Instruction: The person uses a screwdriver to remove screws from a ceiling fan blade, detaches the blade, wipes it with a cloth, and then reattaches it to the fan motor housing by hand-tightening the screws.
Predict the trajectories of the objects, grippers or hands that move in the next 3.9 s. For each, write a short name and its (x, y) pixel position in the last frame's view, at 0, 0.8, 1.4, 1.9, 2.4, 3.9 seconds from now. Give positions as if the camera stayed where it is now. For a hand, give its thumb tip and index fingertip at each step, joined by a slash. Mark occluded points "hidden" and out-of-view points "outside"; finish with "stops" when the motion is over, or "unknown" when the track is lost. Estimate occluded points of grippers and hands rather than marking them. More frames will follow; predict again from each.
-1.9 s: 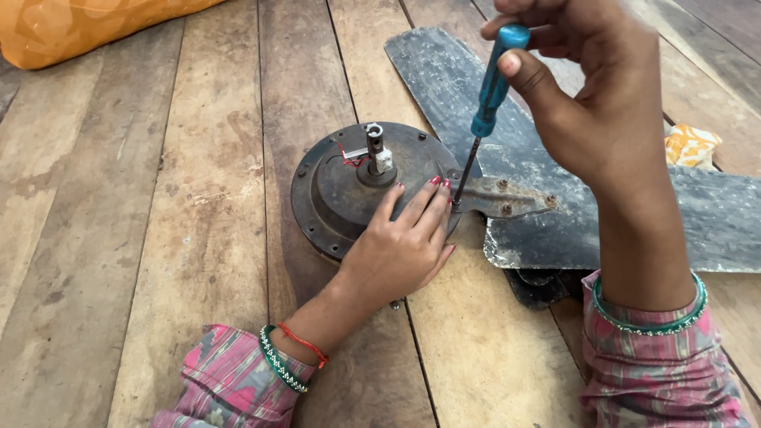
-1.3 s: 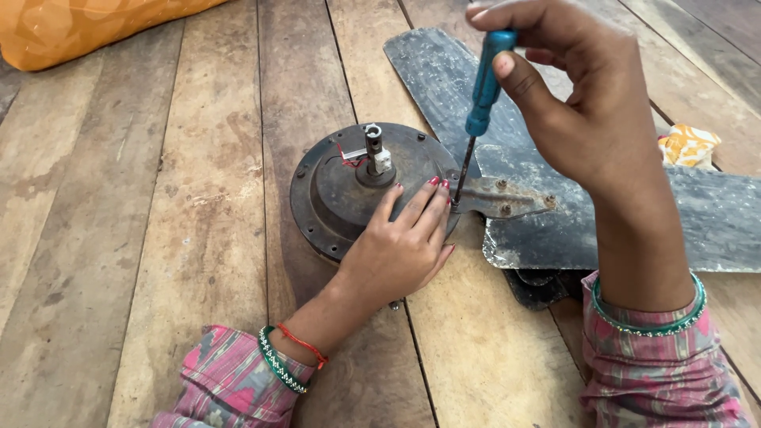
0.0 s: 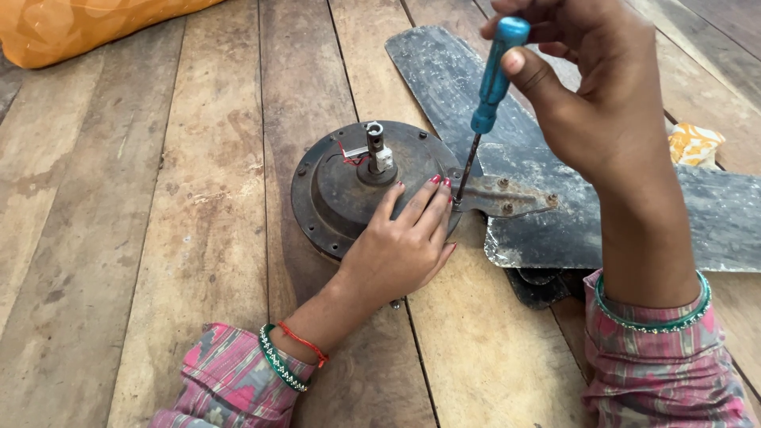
blue-handled screwdriver: (484, 117) (485, 117) (483, 117) (482, 114) (481, 114) (499, 196)
right hand: (500, 54)/(512, 18) (486, 83)/(514, 33) (477, 77)/(489, 26) (487, 63)/(498, 0) (498, 52)/(495, 13) (462, 268)/(473, 264)

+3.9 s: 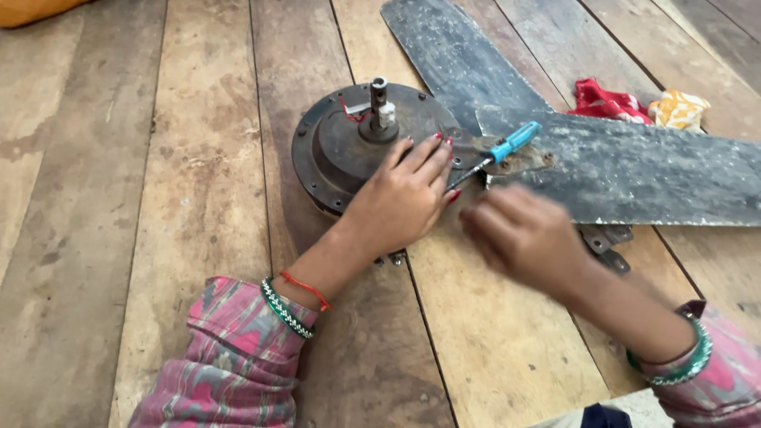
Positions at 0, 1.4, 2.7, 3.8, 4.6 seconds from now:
blue-handled screwdriver: (497, 155) (500, 154) (502, 154) (476, 122) (480, 129)
left hand: (451, 196)/(444, 160) (455, 196)/(445, 158) (462, 196)/(452, 157) (429, 152)/(435, 144) (435, 149)/(438, 148)
right hand: (461, 225)/(472, 220) (412, 250)/(428, 228) (392, 289)/(367, 279) (488, 167)/(502, 156) (539, 225)/(496, 240)

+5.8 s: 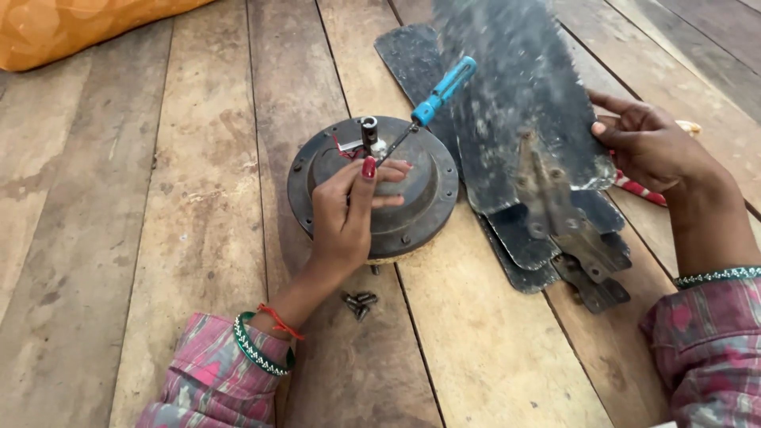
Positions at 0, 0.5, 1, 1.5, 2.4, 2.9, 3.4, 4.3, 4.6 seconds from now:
blue-handled screwdriver: (422, 115) (438, 129) (444, 147) (453, 199) (388, 281) (380, 280) stops
dark metal fan blade: (517, 89) (487, 149) (471, 153) stops
red, white and yellow patterned cloth: (636, 184) (636, 184) (636, 184) (636, 184) (636, 184) (636, 184) (616, 141) (478, 143) (463, 83)
left hand: (369, 163)/(400, 170) (385, 170)/(408, 179) (392, 180)/(408, 189) (401, 217)/(400, 207) (339, 276)/(347, 266) (403, 308)/(402, 287) (578, 303)/(591, 226) (578, 309)/(568, 234) (569, 307)/(564, 237)
right hand: (592, 131)/(566, 102) (577, 168)/(557, 144) (480, 159)/(496, 118) (470, 206)/(463, 187) (407, 303)/(411, 276) (478, 202)/(489, 192) (619, 161)/(620, 142) (505, 190)/(477, 170) (460, 154)/(444, 126)

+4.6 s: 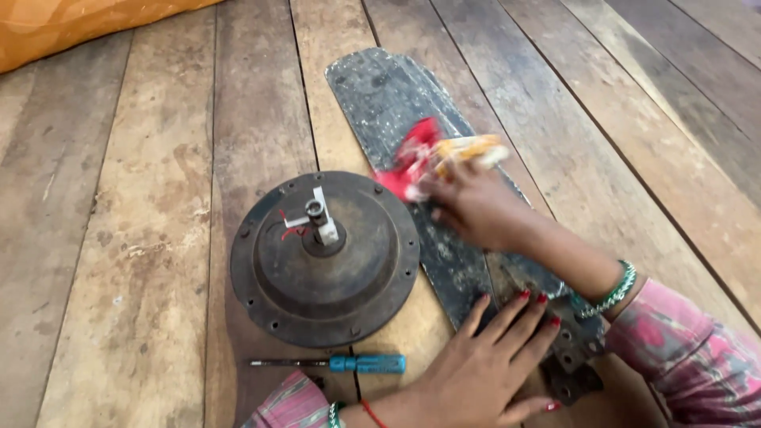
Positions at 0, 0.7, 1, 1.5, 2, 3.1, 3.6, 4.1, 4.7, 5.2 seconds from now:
dark metal fan blade: (410, 125) (410, 125) (410, 125) (410, 125) (472, 169) (576, 161) stops
red, white and yellow patterned cloth: (434, 158) (385, 141) (442, 191) (528, 211) (590, 194) (521, 213) (433, 184) (406, 144) (518, 198) (507, 269)
left hand: (550, 406)/(546, 322) (544, 396)/(546, 325) (545, 393)/(545, 319) (551, 404)/(537, 314) (550, 410)/(552, 317) (539, 389)/(530, 309) (541, 388)/(537, 310) (544, 385)/(526, 306) (553, 386)/(535, 305) (532, 351)/(491, 272)
right hand: (438, 213)/(420, 182) (392, 198)/(370, 178) (470, 235)/(437, 224) (504, 245)/(529, 201) (568, 207)/(571, 185) (527, 261)/(517, 209) (442, 222)/(427, 203) (426, 169)/(409, 143) (522, 246)/(510, 218) (556, 295)/(531, 275)

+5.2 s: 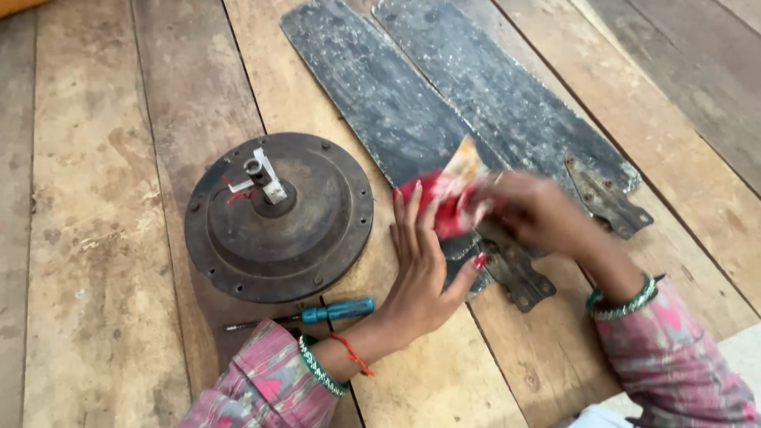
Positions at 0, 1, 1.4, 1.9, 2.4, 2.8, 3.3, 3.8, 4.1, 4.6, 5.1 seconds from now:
dark metal fan blade: (390, 113) (396, 118) (402, 109) (513, 97) (512, 84) stops
red, white and yellow patterned cloth: (446, 193) (480, 145) (510, 129) (620, 120) (640, 92) (461, 229) (423, 160) (425, 86) (376, 53) (392, 114) (502, 191)
left hand: (476, 262)/(432, 198) (476, 260)/(444, 199) (485, 265)/(460, 201) (484, 275)/(458, 208) (473, 270)/(450, 204) (460, 245)/(429, 189) (460, 244)/(415, 185) (460, 241)/(412, 182) (448, 238)/(413, 177) (446, 238)/(411, 175) (460, 258)/(428, 179)
right hand: (495, 212)/(470, 196) (461, 167)/(502, 171) (496, 140)/(497, 131) (604, 124)/(605, 115) (622, 102)/(634, 73) (504, 234)/(452, 223) (457, 181)/(414, 149) (430, 97)/(428, 86) (394, 100)/(380, 77) (420, 154)/(406, 138) (531, 236)/(497, 218)

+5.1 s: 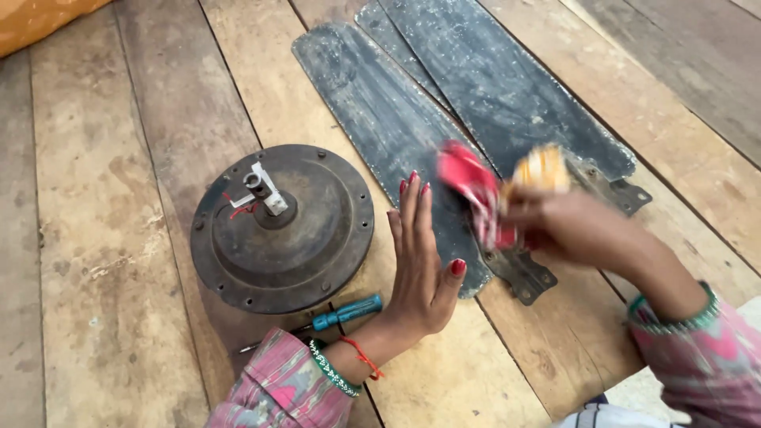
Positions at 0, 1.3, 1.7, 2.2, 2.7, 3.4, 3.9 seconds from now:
red, white and yellow patterned cloth: (497, 190) (632, 99) stops
left hand: (461, 262)/(423, 186) (460, 242)/(429, 183) (454, 236)/(428, 184) (475, 239)/(427, 186) (500, 274)/(459, 205) (504, 284)/(466, 205) (504, 284)/(465, 205)
right hand: (529, 232)/(494, 217) (579, 139)/(597, 123) (476, 206)/(483, 195) (473, 183)/(477, 163) (446, 139)/(471, 136) (427, 131)/(455, 123) (442, 127)/(461, 115)

